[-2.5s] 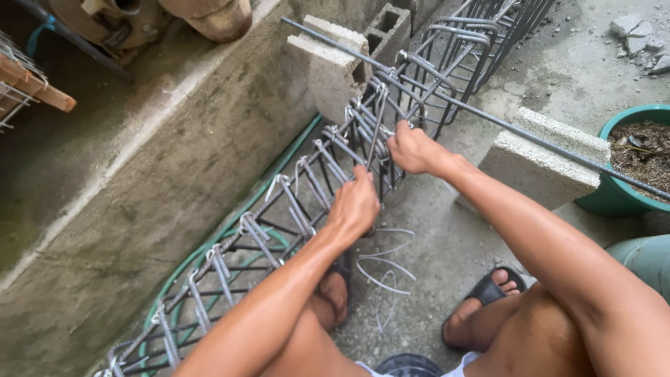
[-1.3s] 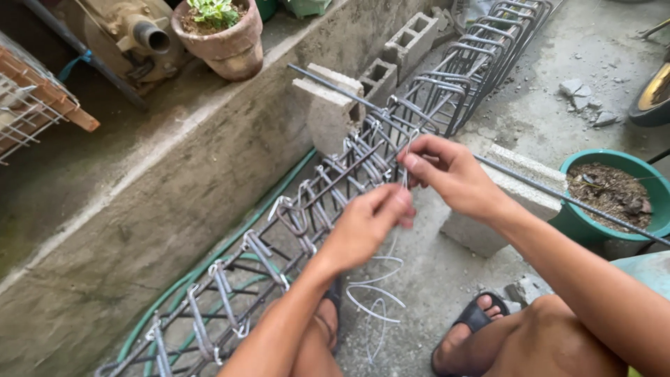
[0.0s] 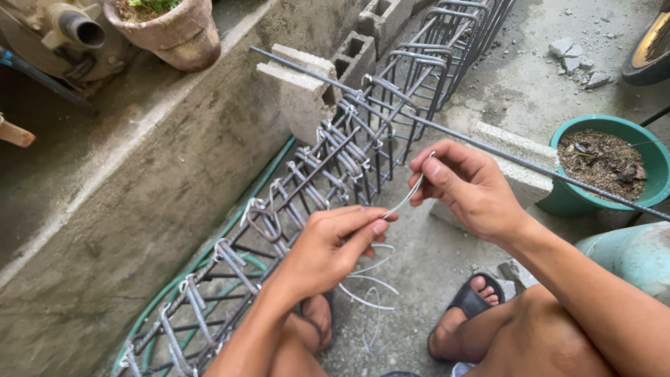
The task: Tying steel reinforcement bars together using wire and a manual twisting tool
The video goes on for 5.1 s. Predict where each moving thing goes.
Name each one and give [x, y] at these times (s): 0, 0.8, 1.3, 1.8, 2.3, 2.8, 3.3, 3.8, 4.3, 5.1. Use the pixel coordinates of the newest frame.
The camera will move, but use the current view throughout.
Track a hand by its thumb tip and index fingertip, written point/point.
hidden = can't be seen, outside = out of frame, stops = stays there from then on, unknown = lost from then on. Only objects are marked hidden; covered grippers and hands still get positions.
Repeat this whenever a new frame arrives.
twisted silver tie wire: [408, 196] [386, 221] [383, 199] [378, 189] [379, 183] [384, 234] [388, 244] [384, 231] [389, 248] [388, 267]
left hand: [379, 228]/[395, 221] [367, 232]/[376, 230] [366, 217]/[370, 204] [357, 208]/[359, 202] [363, 201]/[367, 196] [357, 227]/[362, 240] [352, 235]/[366, 251] [358, 230]/[367, 240] [371, 253]/[368, 263] [363, 269]/[368, 275]
right hand: [428, 159]/[414, 161] [400, 215]/[416, 213] [402, 191]/[429, 199] [413, 193]/[412, 197] [402, 181]/[405, 183] [414, 225]/[440, 225] [422, 237]/[452, 236] [404, 231]/[432, 226] [398, 253]/[428, 242] [406, 270]/[434, 266]

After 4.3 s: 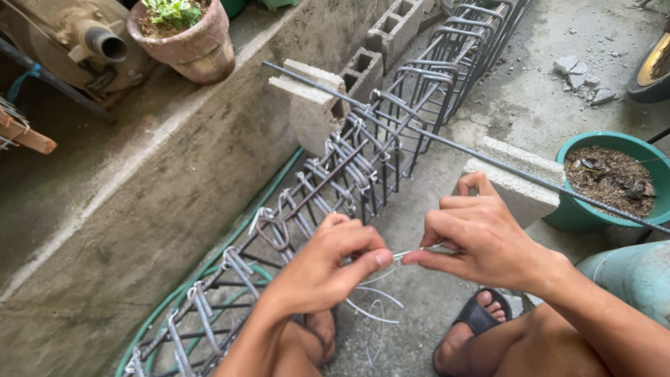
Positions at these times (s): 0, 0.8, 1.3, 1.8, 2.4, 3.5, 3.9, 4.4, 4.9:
twisted silver tie wire: [401, 256] [400, 274] [401, 260] [395, 221] [400, 218] [388, 217] [429, 256] [423, 205] [422, 206]
left hand: [384, 259]/[381, 269] [376, 274]/[380, 282] [394, 265]/[375, 271] [387, 219]/[381, 218] [383, 209]/[380, 212] [366, 233]/[366, 239] [394, 279]/[391, 287] [400, 228]/[395, 235] [399, 230]/[386, 236]
right hand: [409, 261]/[440, 251] [418, 277]/[446, 275] [417, 264]/[439, 261] [413, 222]/[426, 233] [415, 214]/[422, 230] [441, 208]/[420, 175] [456, 212]/[455, 209] [476, 156]/[471, 165] [474, 155]/[468, 164]

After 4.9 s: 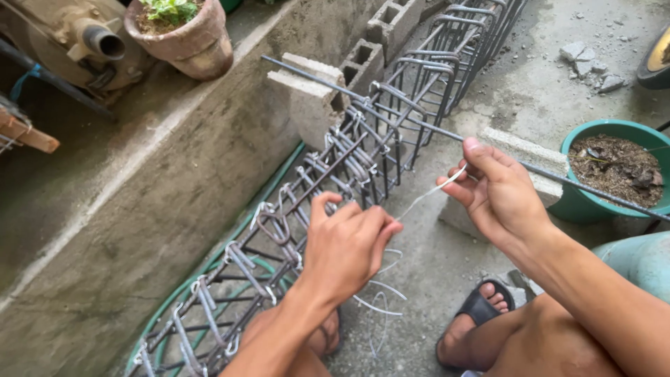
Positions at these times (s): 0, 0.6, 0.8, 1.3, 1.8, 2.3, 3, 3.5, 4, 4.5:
twisted silver tie wire: [421, 198] [423, 193] [430, 222] [440, 223] [424, 207] [442, 225] [447, 203] [447, 210] [436, 202] [422, 198]
left hand: [396, 222]/[384, 229] [395, 239]/[397, 260] [399, 278]/[409, 279] [411, 264]/[407, 267] [392, 238]/[393, 240] [411, 270]/[411, 278] [410, 256]/[407, 279] [412, 256]/[410, 271] [400, 243]/[398, 260] [395, 222]/[395, 237]
right hand: [473, 144]/[467, 153] [504, 162]/[474, 142] [500, 170]/[486, 165] [449, 168]/[439, 155] [473, 147]/[460, 149] [471, 150]/[451, 154] [506, 176]/[497, 152] [461, 157]/[453, 147] [449, 154]/[439, 150] [438, 150]/[416, 150]

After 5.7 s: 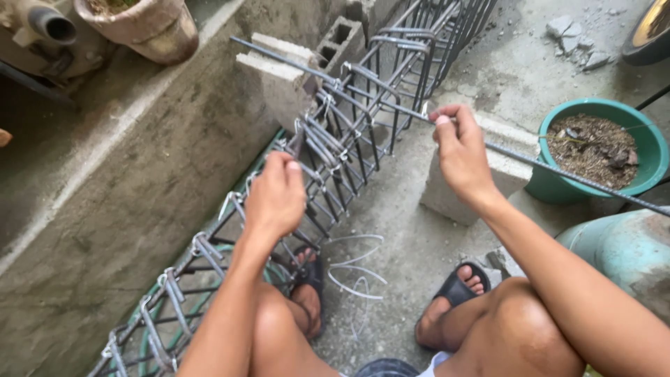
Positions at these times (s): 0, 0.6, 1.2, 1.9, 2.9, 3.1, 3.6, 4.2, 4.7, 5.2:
twisted silver tie wire: [427, 110] [452, 121] [465, 66] [473, 67] [484, 51] [484, 38] [480, 52] [472, 61] [470, 70] [474, 70]
steel hook twisting tool with loop handle: [296, 145] [352, 137] [362, 126] [384, 90] [393, 86] [408, 98] [384, 93] [391, 114] [351, 48] [371, 43]
left hand: [293, 167]/[291, 164] [362, 157]/[359, 141] [345, 164]/[352, 136] [363, 111]/[369, 91] [377, 115]/[394, 91] [387, 120]/[392, 93] [366, 110]/[373, 85] [375, 133]/[370, 118] [336, 56]/[325, 59] [365, 44]/[348, 38]
right hand: [443, 119]/[431, 117] [460, 131]/[456, 125] [464, 75]/[465, 78] [478, 77]/[474, 81] [488, 69]/[486, 67] [489, 62]/[490, 61] [489, 71]/[489, 67] [481, 71]/[483, 75] [478, 78]/[478, 85] [475, 79]/[477, 84]

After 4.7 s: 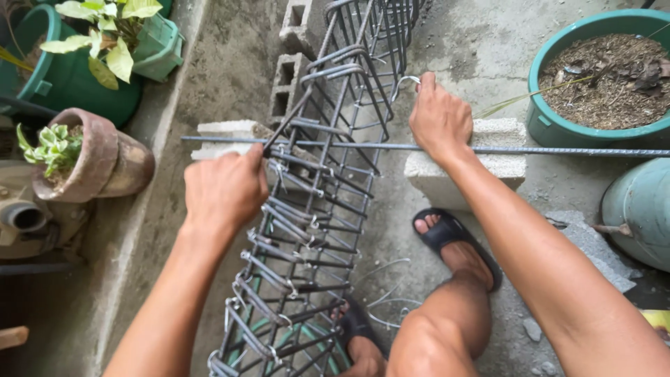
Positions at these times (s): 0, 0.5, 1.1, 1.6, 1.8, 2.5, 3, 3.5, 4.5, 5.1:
twisted silver tie wire: [410, 80] [413, 80] [409, 82] [407, 82] [409, 80] [410, 86] [296, 193] [233, 272] [402, 172] [403, 170]
steel hook twisting tool with loop handle: [270, 143] [290, 119] [251, 123] [236, 202] [264, 276] [208, 350] [230, 329] [304, 325] [414, 203] [410, 206]
left hand: [258, 160]/[251, 164] [284, 125]/[267, 122] [264, 145]/[263, 154] [262, 258]/[271, 247] [280, 329]/[292, 313] outside/[235, 369] outside/[276, 348] [313, 367]/[308, 325] [390, 309]/[387, 305] [381, 303]/[375, 306]
right hand: [422, 85]/[427, 91] [419, 90]/[424, 92] [421, 92]/[425, 92] [419, 85]/[428, 90] [419, 85]/[427, 89] [414, 89]/[419, 88] [293, 198]/[307, 193] [255, 280]/[264, 276] [403, 176]/[400, 182] [401, 180]/[398, 188]

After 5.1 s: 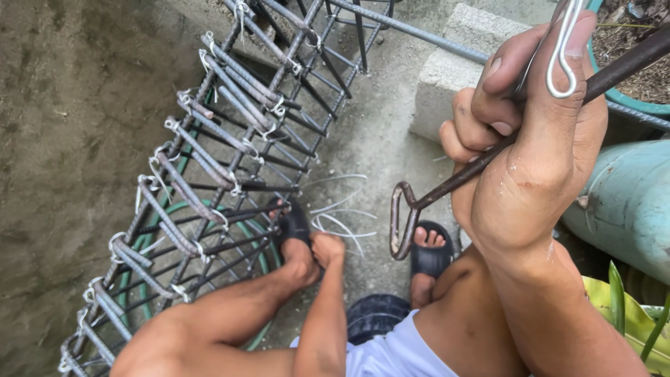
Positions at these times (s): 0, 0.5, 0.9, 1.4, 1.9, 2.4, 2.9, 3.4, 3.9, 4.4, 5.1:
twisted silver tie wire: [567, 37] [558, 19] [549, 14] [558, 9] outside [362, 78] [368, 90] [351, 152] [364, 154] outside outside
steel hook twisting tool with loop handle: [534, 126] [571, 87] [582, 58] [596, 43] [491, 50] [438, 101] [419, 121] [414, 157] [435, 155] [589, 45] [557, 54]
bunch of bent silver tie wires: [339, 218] [340, 208] [346, 182] [340, 186] [373, 144] [328, 126] [261, 209] [297, 294] hidden outside outside
left hand: [330, 234]/[323, 236] [334, 227]/[331, 228] [350, 191]/[350, 185] [344, 182]/[344, 179] [369, 139]/[380, 132] [316, 119]/[338, 113] [273, 163]/[303, 156] [290, 189]/[331, 186] [302, 203]/[325, 215] outside outside
right hand: [580, 49]/[502, 85] [598, 23]/[516, 72] [587, 7]/[510, 64] [587, 2]/[516, 54] [399, 55]/[415, 49] [367, 139]/[377, 142] [350, 135]/[359, 131] [350, 174]/[392, 206] [350, 216]/[378, 206] outside/[481, 26] [445, 41]/[467, 14]

